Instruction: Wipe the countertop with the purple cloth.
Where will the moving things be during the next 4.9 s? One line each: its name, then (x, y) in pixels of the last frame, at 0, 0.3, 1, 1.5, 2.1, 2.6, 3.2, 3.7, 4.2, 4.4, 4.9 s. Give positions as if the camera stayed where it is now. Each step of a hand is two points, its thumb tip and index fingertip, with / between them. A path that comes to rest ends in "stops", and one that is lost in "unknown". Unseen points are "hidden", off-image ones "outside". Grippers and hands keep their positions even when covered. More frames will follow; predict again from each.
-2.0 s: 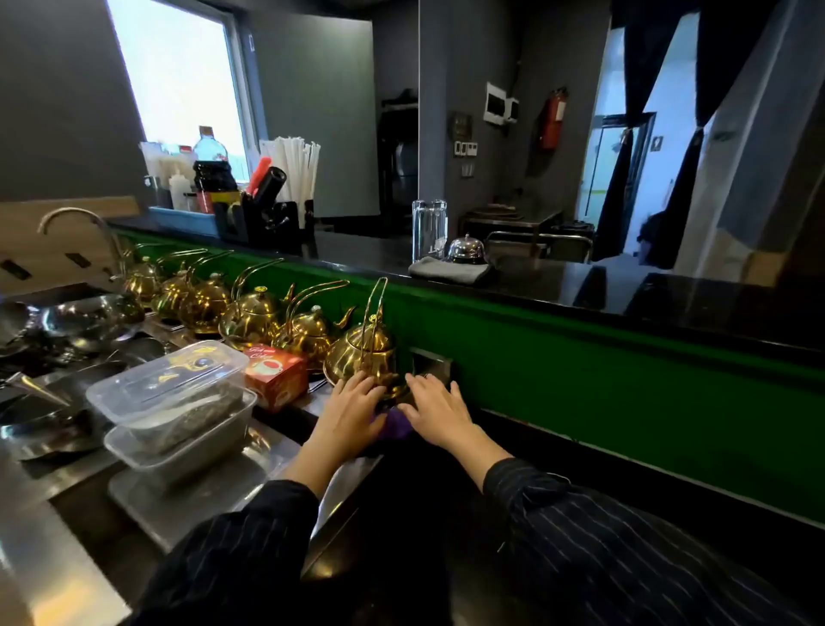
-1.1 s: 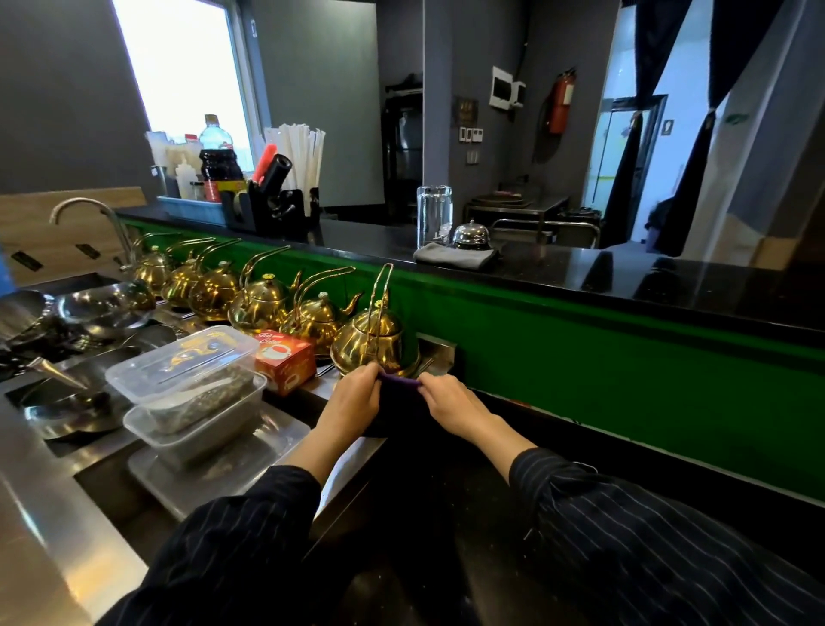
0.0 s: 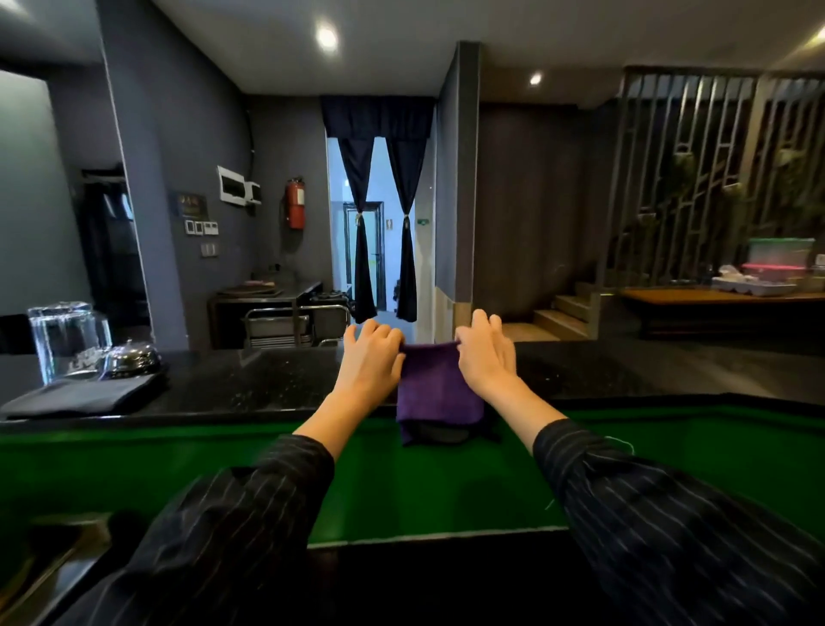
purple cloth: (437, 391) (441, 398) (447, 365) (420, 366) (420, 362) (426, 348) (406, 365) (391, 378) (377, 374) (374, 389) (377, 395)
left hand: (401, 352)/(398, 342) (367, 378)/(357, 358) (350, 385)/(343, 363) (350, 386)/(338, 369) (351, 384)/(339, 369) (352, 385)/(340, 369) (350, 385)/(338, 371) (331, 380)/(334, 373) (318, 384)/(329, 374) stops
right hand: (468, 338)/(461, 337) (459, 353)/(469, 345) (405, 365)/(416, 352) (416, 348)/(419, 360) (407, 351)/(414, 362) (427, 337)/(427, 341) (399, 358)/(389, 360) (382, 377)/(364, 368) (374, 369)/(355, 366) (350, 378)/(336, 368) (343, 394)/(342, 374)

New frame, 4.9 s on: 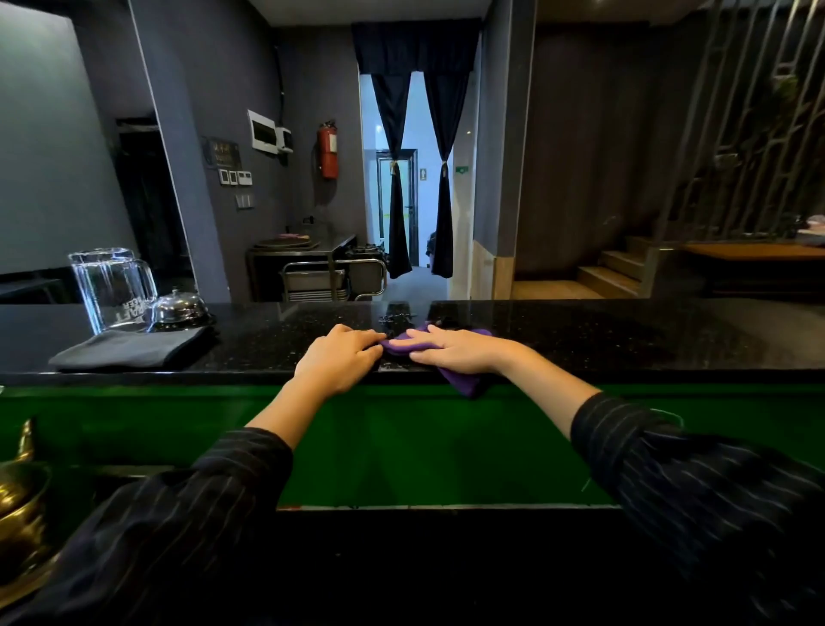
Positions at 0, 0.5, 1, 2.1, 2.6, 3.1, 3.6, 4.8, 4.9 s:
purple cloth: (445, 356) (423, 339) (420, 317) (460, 327) (481, 332) (594, 336) (516, 329) (496, 331) (445, 326)
left hand: (377, 344)/(384, 332) (370, 345)/(380, 332) (362, 341)/(372, 328) (339, 348)/(352, 337) (336, 351)/(343, 350) (488, 343)/(486, 332) (475, 345)/(480, 334) (308, 354)/(315, 340) (307, 350)/(311, 340)
right hand: (408, 355)/(404, 332) (390, 338)/(382, 328) (413, 311)/(401, 310) (408, 315)/(421, 312) (449, 323)/(440, 316) (555, 326)/(547, 317) (495, 317)/(485, 314) (446, 322)/(469, 315) (392, 317)/(409, 312)

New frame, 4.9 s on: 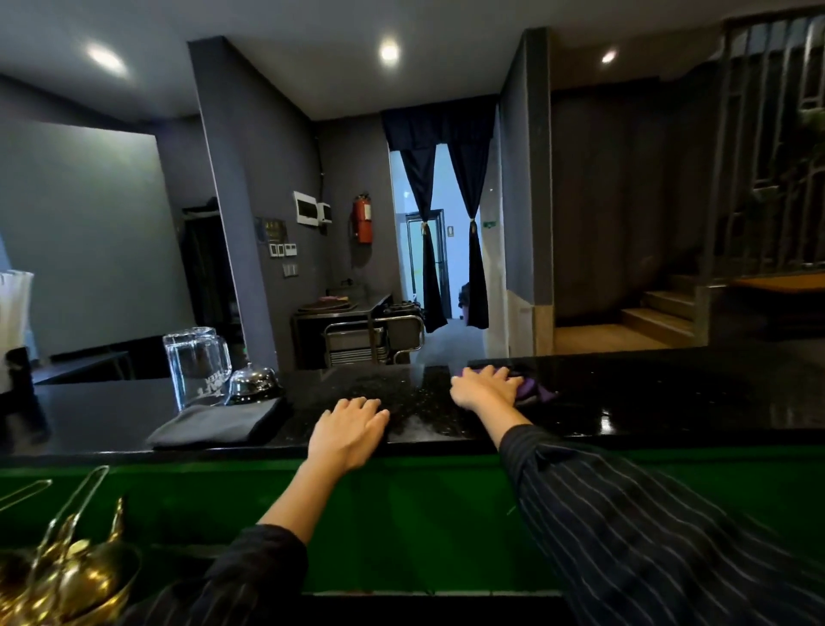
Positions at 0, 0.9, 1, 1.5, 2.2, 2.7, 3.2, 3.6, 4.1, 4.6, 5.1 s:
purple cloth: (512, 386) (423, 435) (426, 438) (417, 450) (469, 457) (454, 435) (502, 443) (508, 437) (531, 425) (591, 391) (586, 388)
left hand: (380, 419)/(381, 407) (365, 428)/(368, 420) (372, 455)/(369, 443) (432, 502)/(420, 499) (414, 438)/(421, 422) (320, 403)/(325, 388) (482, 382)/(489, 368) (464, 418)/(475, 403) (452, 456)/(440, 449) (501, 397)/(495, 373) (515, 403)/(515, 392)
right hand: (458, 380)/(472, 373) (439, 475)/(437, 417) (457, 478)/(453, 428) (437, 448)/(435, 445) (467, 410)/(460, 406) (583, 399)/(568, 387) (493, 384)/(473, 377) (507, 374)/(480, 368) (549, 372)/(531, 359) (590, 335)/(592, 335) (566, 422)/(571, 411)

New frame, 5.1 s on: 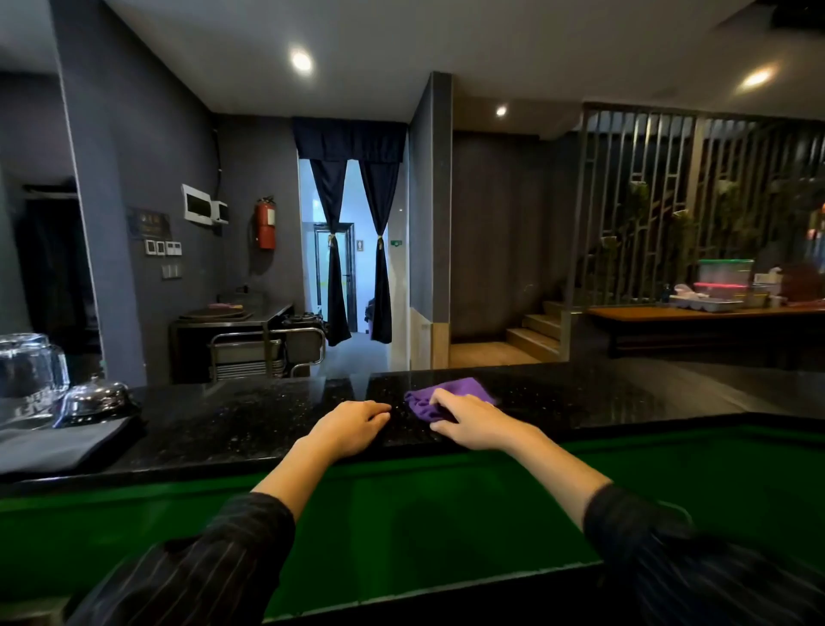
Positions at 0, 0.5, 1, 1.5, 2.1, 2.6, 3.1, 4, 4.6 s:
purple cloth: (449, 399) (437, 406) (471, 387) (484, 383) (443, 392) (525, 411) (327, 418) (252, 433) (253, 466)
left hand: (388, 415)/(390, 404) (379, 410)/(389, 403) (380, 407)/(394, 401) (375, 406)/(386, 400) (373, 409)/(384, 405) (300, 417)/(308, 413) (238, 437)/(249, 417) (210, 457)/(205, 412) (187, 501)/(222, 434)
right hand: (430, 430)/(436, 419) (409, 406)/(413, 390) (430, 383)/(454, 372) (455, 378)/(468, 372) (425, 392)/(421, 383) (485, 401)/(519, 394) (299, 419)/(310, 402) (210, 441)/(218, 416) (282, 489)/(239, 431)

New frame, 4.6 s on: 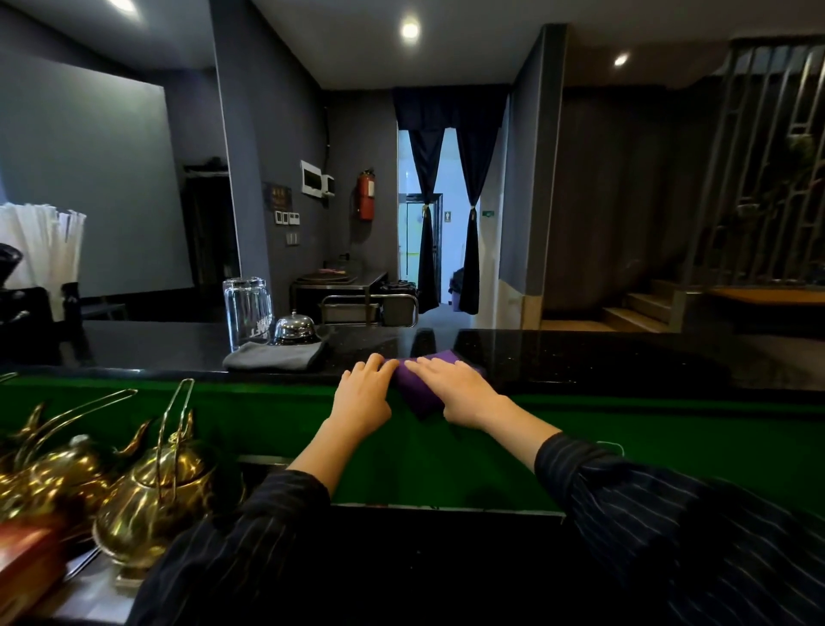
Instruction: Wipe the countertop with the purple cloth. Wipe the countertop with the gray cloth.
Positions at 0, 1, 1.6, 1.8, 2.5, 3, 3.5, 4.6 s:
purple cloth: (421, 383) (415, 415) (394, 416) (382, 423) (274, 502) (194, 600) (212, 590) (198, 606)
gray cloth: (275, 355) (275, 355) (275, 355) (275, 355) (275, 355) (275, 355) (275, 355) (289, 367)
left hand: (379, 400)/(398, 357) (405, 373)/(403, 379) (380, 377)/(385, 393) (369, 400)/(373, 396) (239, 500)/(237, 490) (156, 623)/outside (183, 584)/(184, 573) (260, 386)/(279, 355)
right hand: (442, 404)/(410, 356) (431, 399)/(421, 362) (404, 408)/(402, 367) (400, 411)/(394, 376) (296, 540)/(298, 528) (220, 585)/(232, 550) (222, 577)/(221, 556) (313, 381)/(300, 360)

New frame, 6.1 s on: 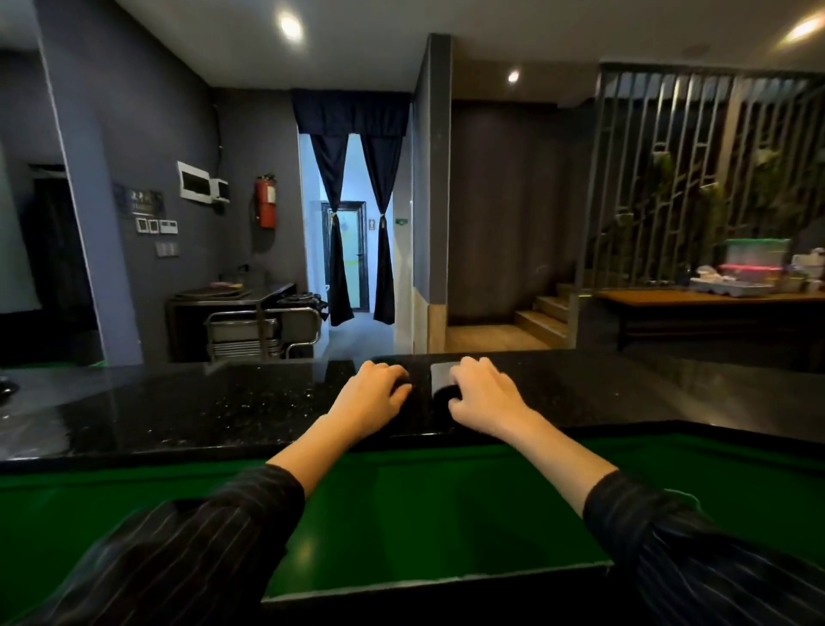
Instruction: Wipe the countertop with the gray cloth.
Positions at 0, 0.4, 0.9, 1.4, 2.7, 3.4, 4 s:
gray cloth: (441, 385) (460, 379) (361, 372) (362, 364) (390, 405) (358, 394) (357, 374)
left hand: (409, 388)/(406, 381) (376, 400)/(377, 400) (359, 405)/(365, 408) (357, 400)/(346, 414) (269, 402)/(277, 387) (164, 422)/(195, 410) (161, 423)/(193, 406)
right hand: (454, 399)/(461, 396) (419, 378)/(442, 368) (340, 381)/(340, 366) (330, 381)/(334, 361) (374, 401)/(369, 390) (328, 389)/(345, 379) (327, 371)/(343, 361)

